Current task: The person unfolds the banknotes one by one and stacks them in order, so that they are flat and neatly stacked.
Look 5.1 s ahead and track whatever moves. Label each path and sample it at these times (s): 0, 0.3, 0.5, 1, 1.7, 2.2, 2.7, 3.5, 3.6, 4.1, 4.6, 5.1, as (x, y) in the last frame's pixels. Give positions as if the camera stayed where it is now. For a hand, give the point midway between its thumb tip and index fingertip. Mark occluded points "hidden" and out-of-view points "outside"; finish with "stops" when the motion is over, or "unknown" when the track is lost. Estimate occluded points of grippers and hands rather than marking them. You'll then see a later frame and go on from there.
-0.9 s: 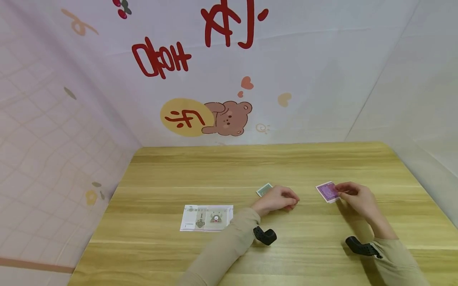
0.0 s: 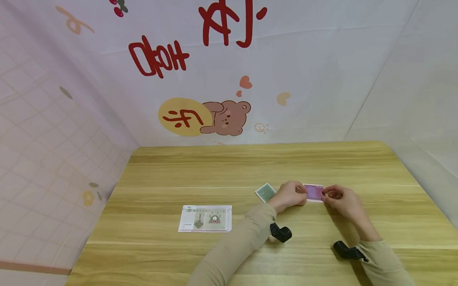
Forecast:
purple banknote: (313, 193) (312, 193) (311, 194) (309, 194) (307, 200) (311, 196) (308, 189) (283, 183) (281, 183) (267, 186) (256, 189) (242, 196)
left hand: (309, 197) (307, 194) (305, 191) (302, 191) (307, 191) (295, 189) (290, 187) (267, 179) (264, 179) (250, 183) (238, 188) (224, 194)
right hand: (325, 196) (323, 197) (322, 199) (321, 198) (309, 193) (323, 188) (328, 184) (306, 185) (303, 184) (289, 185) (277, 187) (261, 195)

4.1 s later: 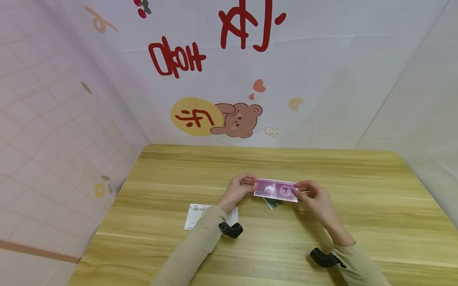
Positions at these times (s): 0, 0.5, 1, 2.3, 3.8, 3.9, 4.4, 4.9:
purple banknote: (276, 190) (265, 194) (251, 200) (208, 220) (212, 221) (211, 221) (206, 219) (206, 219)
left hand: (258, 186) (245, 190) (231, 195) (193, 214) (194, 214) (196, 211) (212, 206) (235, 203)
right hand: (297, 191) (285, 192) (268, 199) (229, 216) (229, 218) (232, 216) (259, 215) (279, 205)

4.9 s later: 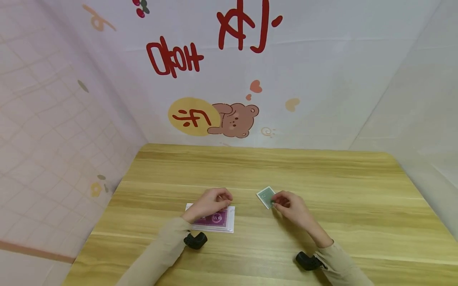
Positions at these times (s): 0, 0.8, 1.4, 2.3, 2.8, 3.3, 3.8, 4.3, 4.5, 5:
green banknote: (267, 196) (266, 198) (268, 197) (264, 195) (263, 192) (259, 193) (252, 197) (240, 200) (236, 203) (226, 208)
left hand: (232, 202) (259, 193) (264, 191) (264, 193) (263, 189) (249, 187) (233, 193) (221, 199) (217, 201) (208, 207)
right hand: (275, 204) (275, 201) (275, 201) (264, 197) (265, 194) (272, 194) (271, 197) (259, 200) (254, 203) (244, 206)

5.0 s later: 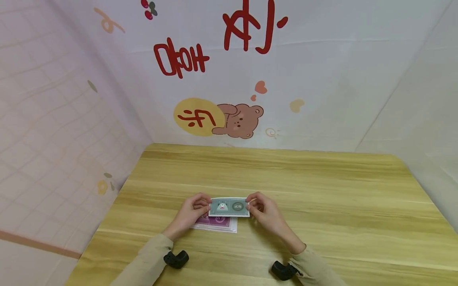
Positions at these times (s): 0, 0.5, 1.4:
green banknote: (229, 207) (218, 211) (211, 214)
left hand: (211, 206) (201, 208) (193, 213)
right hand: (248, 207) (235, 211) (228, 216)

